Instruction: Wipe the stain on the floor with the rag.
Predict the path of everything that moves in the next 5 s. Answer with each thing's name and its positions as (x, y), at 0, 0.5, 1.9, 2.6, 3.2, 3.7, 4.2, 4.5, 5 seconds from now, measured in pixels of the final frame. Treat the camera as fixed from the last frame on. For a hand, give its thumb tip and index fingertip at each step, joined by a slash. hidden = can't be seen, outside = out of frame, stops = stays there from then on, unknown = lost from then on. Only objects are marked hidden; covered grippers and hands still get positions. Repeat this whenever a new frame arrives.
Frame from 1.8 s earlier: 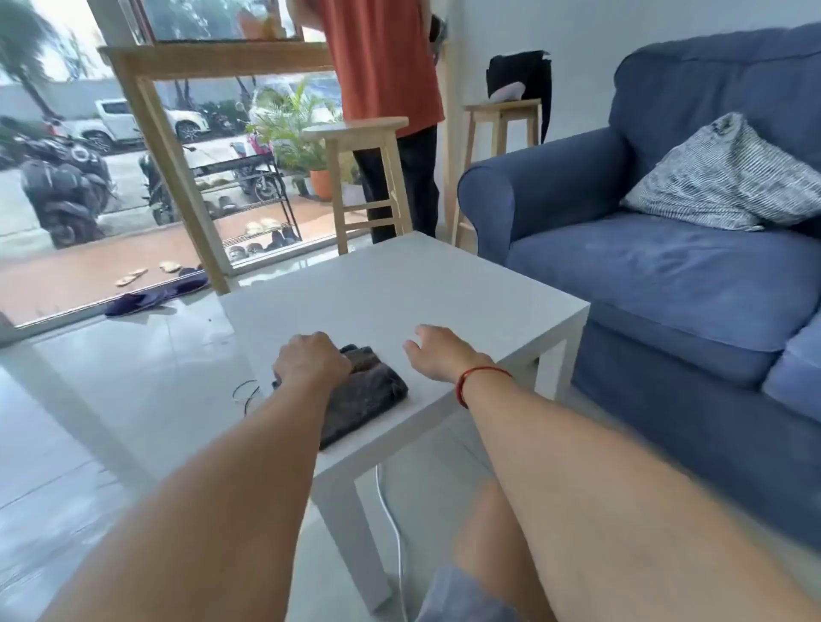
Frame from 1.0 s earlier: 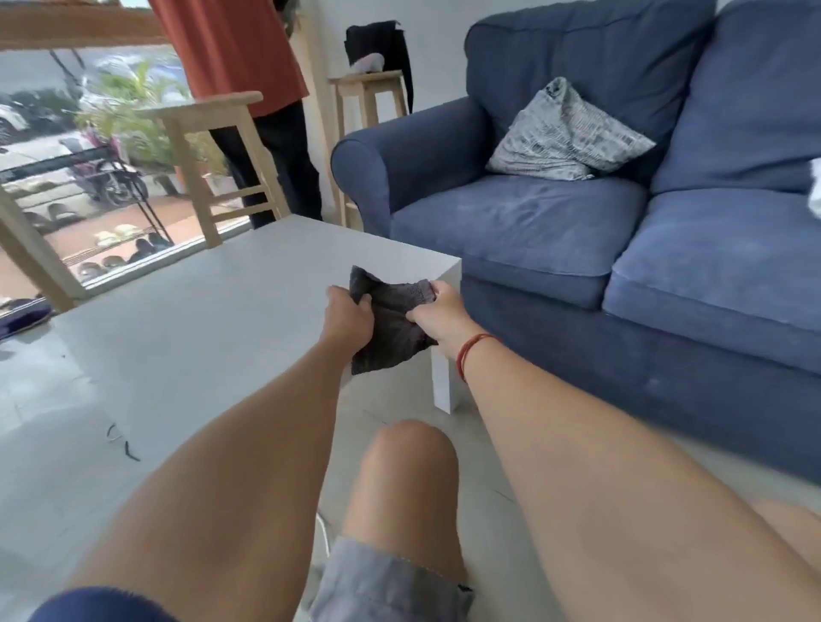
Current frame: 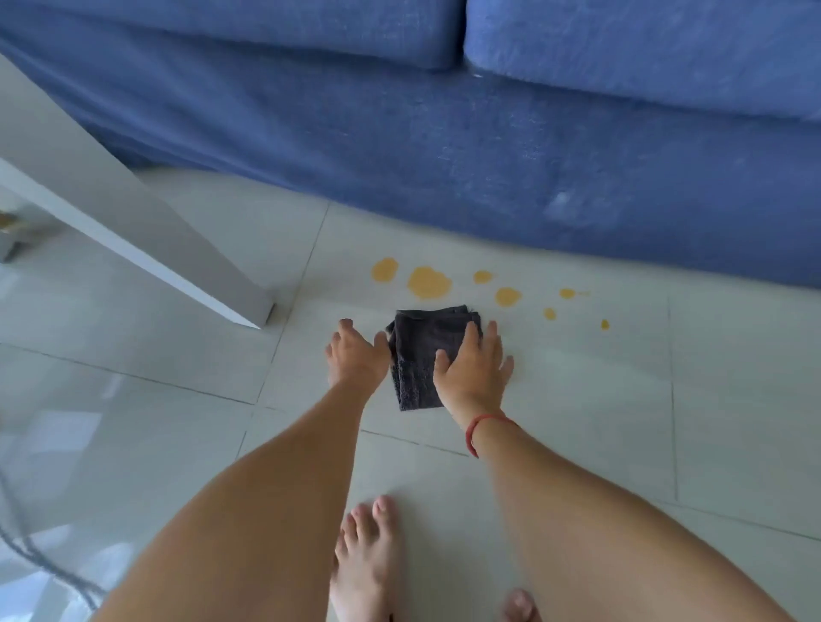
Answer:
dark gray folded rag: (434, 355) (446, 338) (410, 305) (366, 293) (442, 294) (453, 349) (522, 293) (510, 338) (488, 292)
left hand: (378, 330)/(346, 322) (359, 307)/(333, 281) (341, 308)/(329, 281) (321, 314)/(304, 287) (323, 315)/(305, 289) (348, 301)/(328, 276) (428, 295)/(410, 266) stops
right hand: (443, 348)/(474, 320) (421, 344)/(441, 316) (389, 315)/(388, 294) (345, 302)/(345, 280) (416, 290)/(425, 267) (433, 356)/(433, 335) (498, 283)/(510, 262) (489, 343)/(488, 323) (463, 286)/(471, 264)

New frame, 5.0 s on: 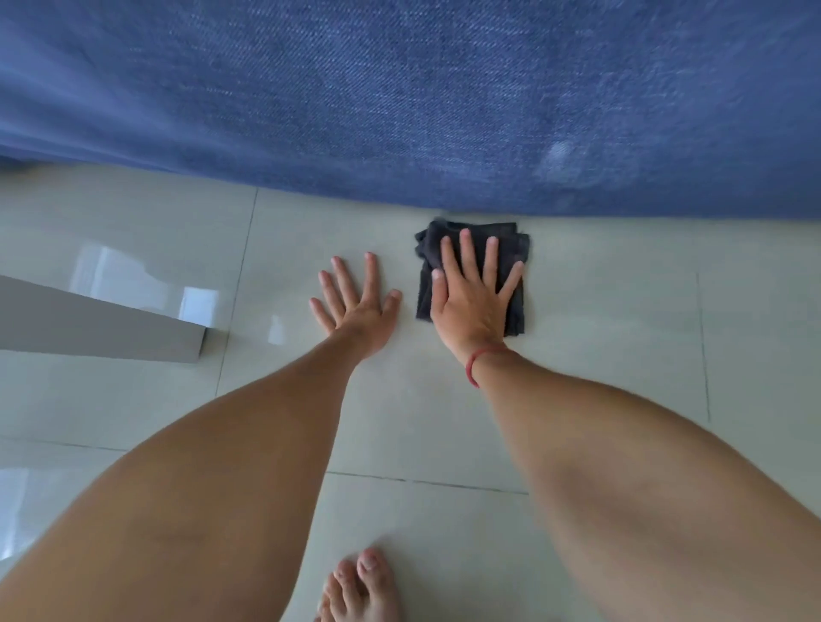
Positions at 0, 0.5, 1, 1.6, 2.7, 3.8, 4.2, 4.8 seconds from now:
dark gray folded rag: (472, 276) (625, 305) (486, 335) (510, 279) (340, 318) (470, 325) (460, 314) (450, 310)
left hand: (395, 290)/(369, 254) (398, 290)/(373, 254) (386, 291)/(366, 254) (332, 315)/(308, 282) (276, 345)/(264, 306) (300, 336)/(270, 300) (338, 338)/(311, 303) (433, 310)/(401, 306)
right hand: (440, 274)/(447, 242) (597, 291)/(616, 267) (458, 349)/(454, 316) (473, 272)/(493, 242) (309, 339)/(306, 309) (442, 327)/(448, 295) (422, 311)/(434, 278) (457, 308)/(483, 322)

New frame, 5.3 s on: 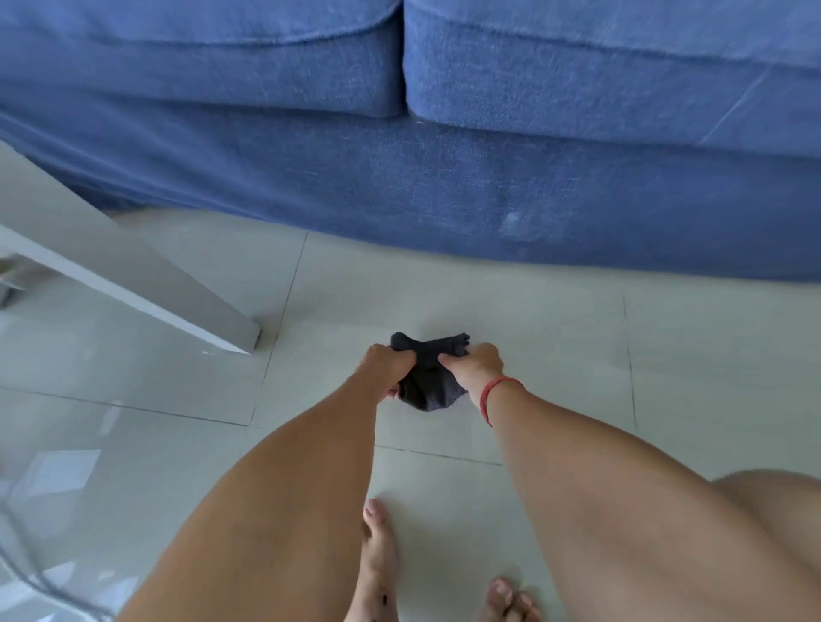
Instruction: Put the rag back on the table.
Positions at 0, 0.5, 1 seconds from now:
dark gray folded rag: (430, 369) (272, 245) hidden
left hand: (411, 363)/(406, 365) (175, 186)/(205, 190) unknown
right hand: (438, 357)/(450, 359) (300, 215)/(285, 203) unknown

